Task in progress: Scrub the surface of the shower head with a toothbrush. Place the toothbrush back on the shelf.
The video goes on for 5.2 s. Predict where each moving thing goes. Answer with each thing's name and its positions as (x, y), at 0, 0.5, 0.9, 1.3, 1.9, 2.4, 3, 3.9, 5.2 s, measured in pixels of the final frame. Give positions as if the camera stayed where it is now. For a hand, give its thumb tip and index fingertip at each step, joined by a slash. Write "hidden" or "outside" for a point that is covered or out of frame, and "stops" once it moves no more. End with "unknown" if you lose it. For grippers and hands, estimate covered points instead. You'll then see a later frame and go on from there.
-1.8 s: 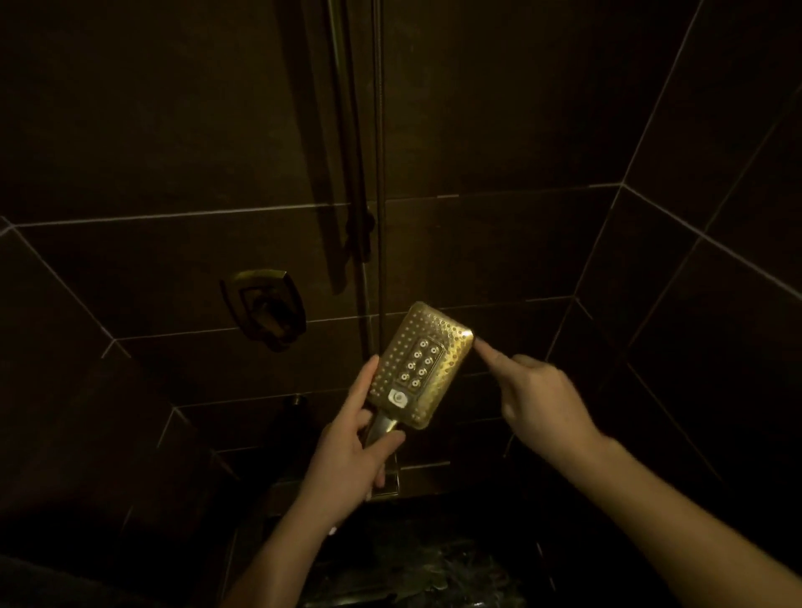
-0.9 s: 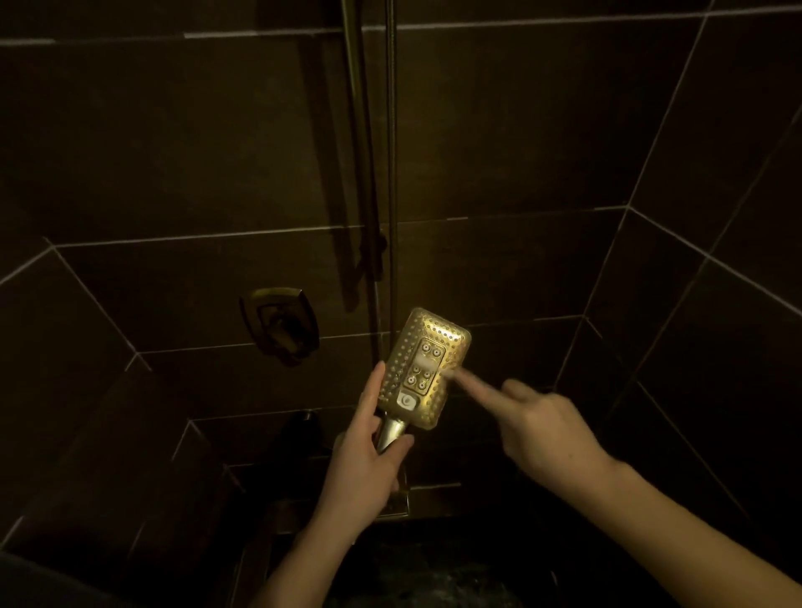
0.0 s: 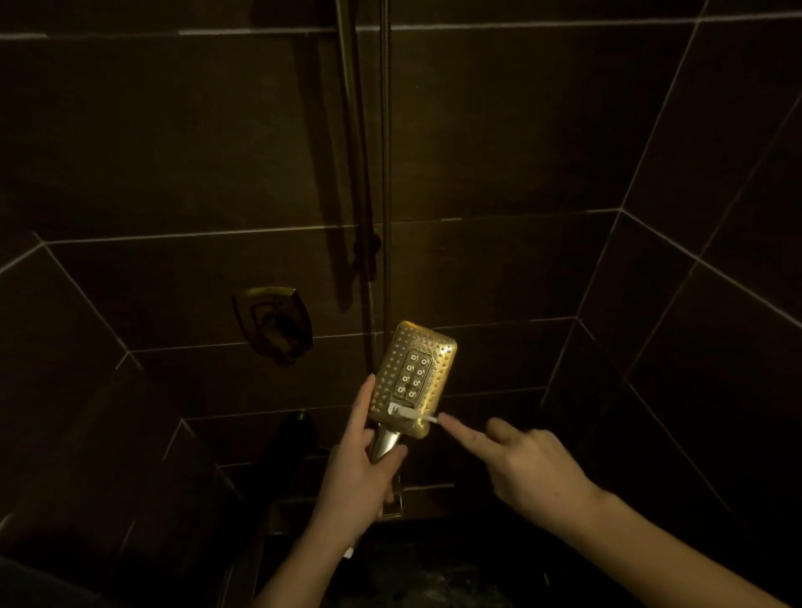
gold handheld shower head: (407, 394) (408, 396) (410, 394) (414, 394) (426, 386) (514, 400) (777, 523) outside (298, 89)
white toothbrush: (434, 420) (447, 356) (443, 363) (445, 394) (477, 391) (646, 394) outside outside hidden
left hand: (405, 445)/(368, 370) (402, 443)/(374, 371) (403, 444)/(375, 373) (409, 447)/(383, 370) (424, 439)/(398, 363) (503, 453)/(488, 369) (731, 572)/(746, 471) (763, 595)/(779, 491) (320, 156)/(260, 71)
right hand: (481, 464)/(443, 402) (479, 397)/(453, 340) (474, 407)/(445, 348) (485, 433)/(454, 374) (516, 435)/(493, 374) (677, 438)/(660, 380) outside outside outside

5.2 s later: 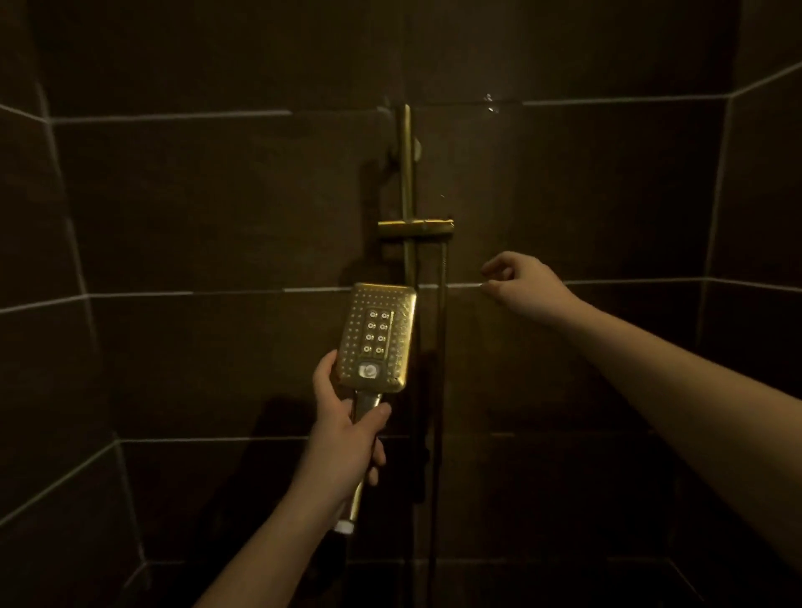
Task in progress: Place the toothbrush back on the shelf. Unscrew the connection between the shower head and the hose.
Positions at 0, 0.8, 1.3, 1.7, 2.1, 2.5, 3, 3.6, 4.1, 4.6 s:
gold handheld shower head: (373, 355) (311, 293) (313, 290) (305, 310) (311, 311) (291, 313) (262, 371) outside outside outside
metal shower hose: (440, 389) (437, 334) (438, 322) (437, 313) (440, 317) (453, 291) (440, 404) outside outside outside
left hand: (385, 407)/(346, 344) (326, 345)/(272, 280) (328, 342)/(273, 274) (325, 367)/(268, 299) (328, 369)/(276, 300) (307, 369)/(250, 299) (290, 423)/(225, 365) outside outside outside
right hand: (483, 281)/(480, 268) (434, 212)/(440, 215) (447, 180)/(446, 185) (434, 170)/(430, 184) (429, 190)/(425, 164) (453, 162)/(457, 133) (384, 296)/(379, 304) (336, 586)/(342, 594) (289, 583)/(296, 578) (293, 582)/(299, 586)

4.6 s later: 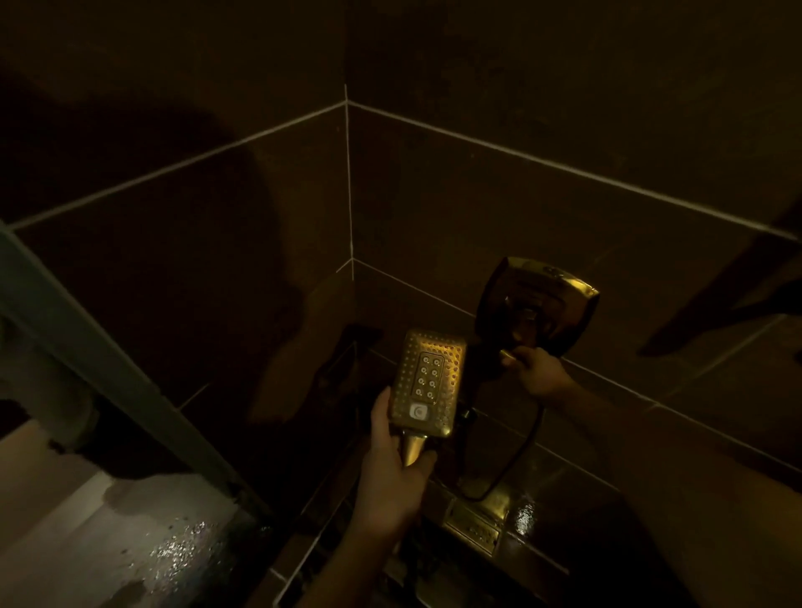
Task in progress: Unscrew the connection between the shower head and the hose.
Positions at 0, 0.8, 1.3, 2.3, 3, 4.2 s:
gold handheld shower head: (424, 396) (416, 404) (426, 408) (413, 422) (421, 432) (436, 434)
left hand: (431, 452)/(395, 379) (425, 460)/(384, 391) (432, 465)/(394, 396) (429, 464)/(381, 410) (427, 464)/(391, 416) (443, 464)/(408, 420)
right hand: (506, 356)/(506, 360) (507, 355)/(508, 360) (508, 355)/(509, 360) (513, 370)/(517, 377) stops

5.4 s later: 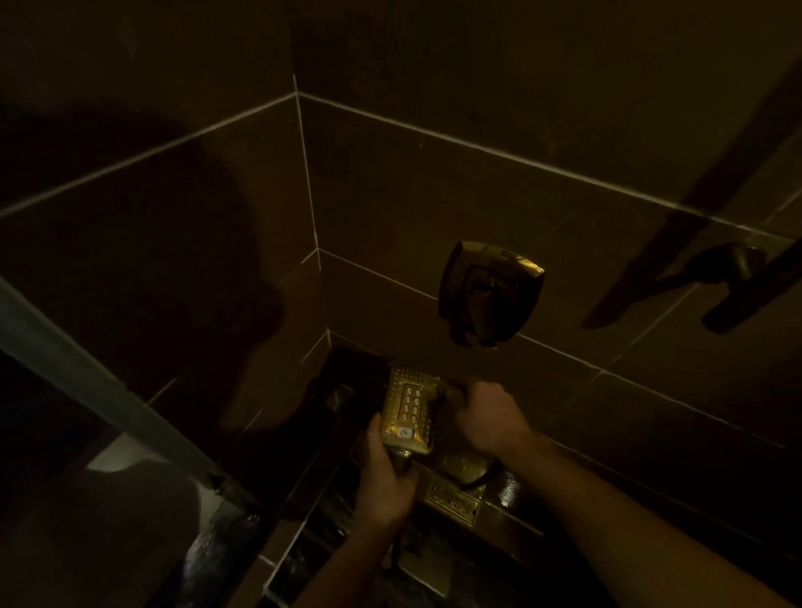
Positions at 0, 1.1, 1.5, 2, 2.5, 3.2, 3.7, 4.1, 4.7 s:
gold handheld shower head: (409, 420) (415, 388) (427, 406) (433, 397) (449, 411) (443, 416) (440, 395) (400, 338) (395, 326)
metal shower hose: (476, 480) (486, 508) (517, 482) (492, 500) (539, 488) (513, 477) (534, 516) (502, 505) (509, 430)
left hand: (421, 464)/(380, 411) (424, 435)/(385, 376) (419, 466)/(395, 390) (445, 462)/(413, 393) (446, 471)/(418, 397) (458, 464)/(457, 452) (459, 415)/(473, 424) (438, 371)/(381, 341) (411, 372)/(358, 317)
right hand: (453, 394)/(455, 396) (439, 412)/(445, 414) (472, 374)/(477, 373) (444, 429)/(453, 427) (484, 390)/(491, 389) (481, 378)/(476, 375) (465, 427)/(466, 436) (470, 431)/(471, 432) (482, 356)/(483, 354)

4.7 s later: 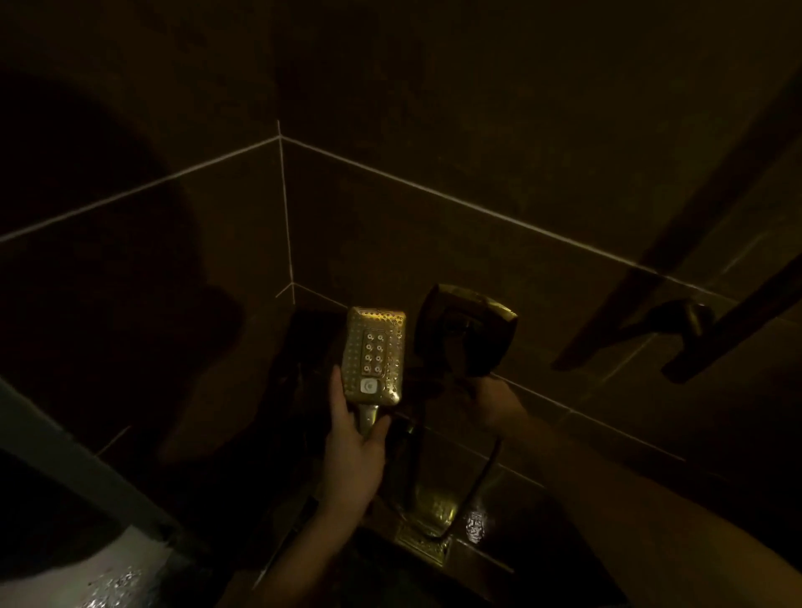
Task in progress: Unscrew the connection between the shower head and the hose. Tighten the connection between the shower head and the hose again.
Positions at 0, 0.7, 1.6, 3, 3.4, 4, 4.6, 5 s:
gold handheld shower head: (372, 371) (359, 377) (379, 452) (443, 453) (491, 421) (608, 403) (715, 367) (606, 395)
metal shower hose: (482, 474) (466, 471) (562, 578) outside outside outside outside outside
metal faucet lever: (456, 355) (456, 353) (550, 428) (550, 428) (550, 428) hidden hidden hidden
left hand: (388, 419)/(335, 362) (378, 425)/(340, 382) (457, 425)/(453, 458) (556, 450)/(548, 483) (611, 455)/(588, 499) (693, 479)/(661, 471) (772, 472)/(738, 468) (727, 509)/(719, 531)
right hand: (457, 398)/(457, 395) (455, 394)/(453, 392) (548, 587)/(546, 565) outside outside outside outside outside

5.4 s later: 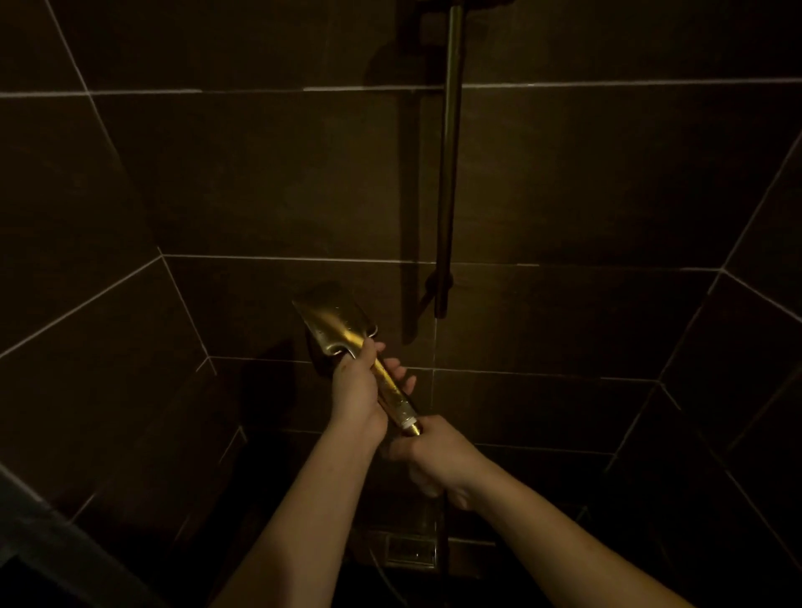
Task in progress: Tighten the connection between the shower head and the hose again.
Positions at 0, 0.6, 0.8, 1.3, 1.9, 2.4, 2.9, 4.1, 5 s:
gold handheld shower head: (345, 332) (341, 311) (327, 318) (261, 339) (292, 338) (283, 290) (269, 359) (279, 319) (265, 322)
metal shower hose: (441, 533) (434, 535) (432, 539) (408, 565) (443, 555) (419, 567) (424, 547) (408, 548) (425, 548)
left hand: (369, 339)/(386, 346) (370, 334)/(358, 338) (355, 343)/(360, 350) (358, 345)/(377, 347) (370, 330)/(358, 341) (360, 316)/(366, 341) (361, 331)/(335, 346) (380, 339)/(352, 330) (358, 324)/(352, 380)
right hand: (385, 450)/(389, 446) (380, 454)/(385, 450) (377, 460)/(378, 456) (343, 489)/(364, 483) (397, 429)/(394, 406) (355, 491)/(391, 472) (384, 436)/(379, 419) (368, 437)/(369, 446) (371, 449)/(376, 466)

